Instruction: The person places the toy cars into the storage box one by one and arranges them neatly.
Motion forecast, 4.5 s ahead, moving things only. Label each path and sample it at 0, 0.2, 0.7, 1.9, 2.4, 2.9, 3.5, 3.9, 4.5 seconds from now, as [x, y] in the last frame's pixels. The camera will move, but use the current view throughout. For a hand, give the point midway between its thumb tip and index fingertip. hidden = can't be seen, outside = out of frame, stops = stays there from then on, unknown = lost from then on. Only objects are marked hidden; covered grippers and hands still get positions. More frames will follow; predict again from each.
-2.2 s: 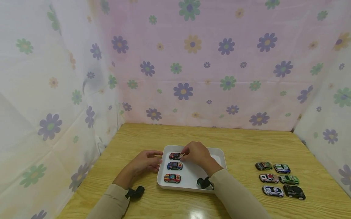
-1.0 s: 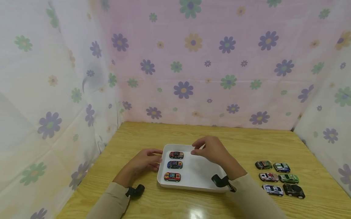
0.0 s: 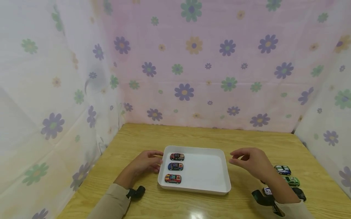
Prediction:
right hand: [226, 158] [231, 160] [252, 167] [272, 184] [270, 188] [270, 191] [269, 192] [270, 191] [270, 189]

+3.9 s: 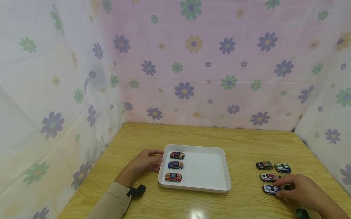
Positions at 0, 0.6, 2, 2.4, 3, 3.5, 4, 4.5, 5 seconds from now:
white and blue toy car: [273, 190] [273, 186] [257, 164] [249, 159] [235, 156] [224, 157] [214, 159] [204, 160] [199, 167]
right hand: [270, 189] [271, 186] [256, 165] [248, 160] [233, 157] [221, 158] [211, 159] [201, 162] [196, 167]

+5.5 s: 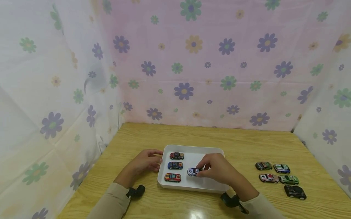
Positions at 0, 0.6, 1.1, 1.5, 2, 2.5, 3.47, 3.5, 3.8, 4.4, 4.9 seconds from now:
right hand: [193, 173] [191, 176] [192, 177] [192, 178] [192, 178] [192, 178] [203, 169] [204, 169] [212, 165] [239, 162] [260, 165]

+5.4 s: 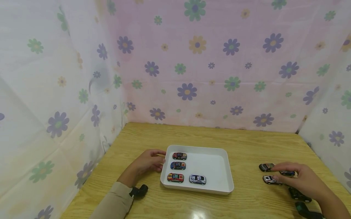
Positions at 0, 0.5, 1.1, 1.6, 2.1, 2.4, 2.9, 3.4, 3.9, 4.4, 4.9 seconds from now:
white and red toy car: [273, 180] [273, 180] [273, 180] [272, 179] [273, 179] [272, 180] [272, 180] [270, 176] [268, 166] [259, 159] [250, 151]
right hand: [269, 172] [269, 176] [269, 178] [269, 178] [269, 178] [269, 178] [269, 178] [268, 175] [265, 165] [257, 158] [247, 152]

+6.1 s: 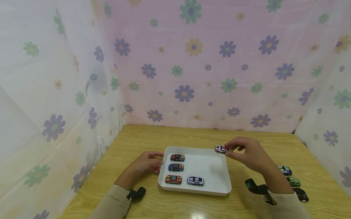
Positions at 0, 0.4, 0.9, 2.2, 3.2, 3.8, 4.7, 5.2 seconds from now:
white and red toy car: [223, 150] [214, 153] [207, 158] [196, 163] [195, 169] stops
right hand: [222, 150] [212, 154] [204, 159] [193, 164] [193, 169] [193, 170] [191, 169] [191, 164]

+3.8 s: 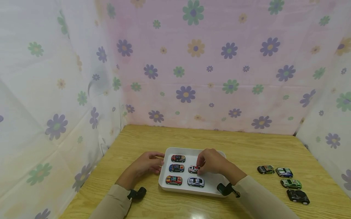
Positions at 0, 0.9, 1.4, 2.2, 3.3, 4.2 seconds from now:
right hand: [194, 171] [192, 169] [192, 165] [215, 155] [257, 146] [264, 162]

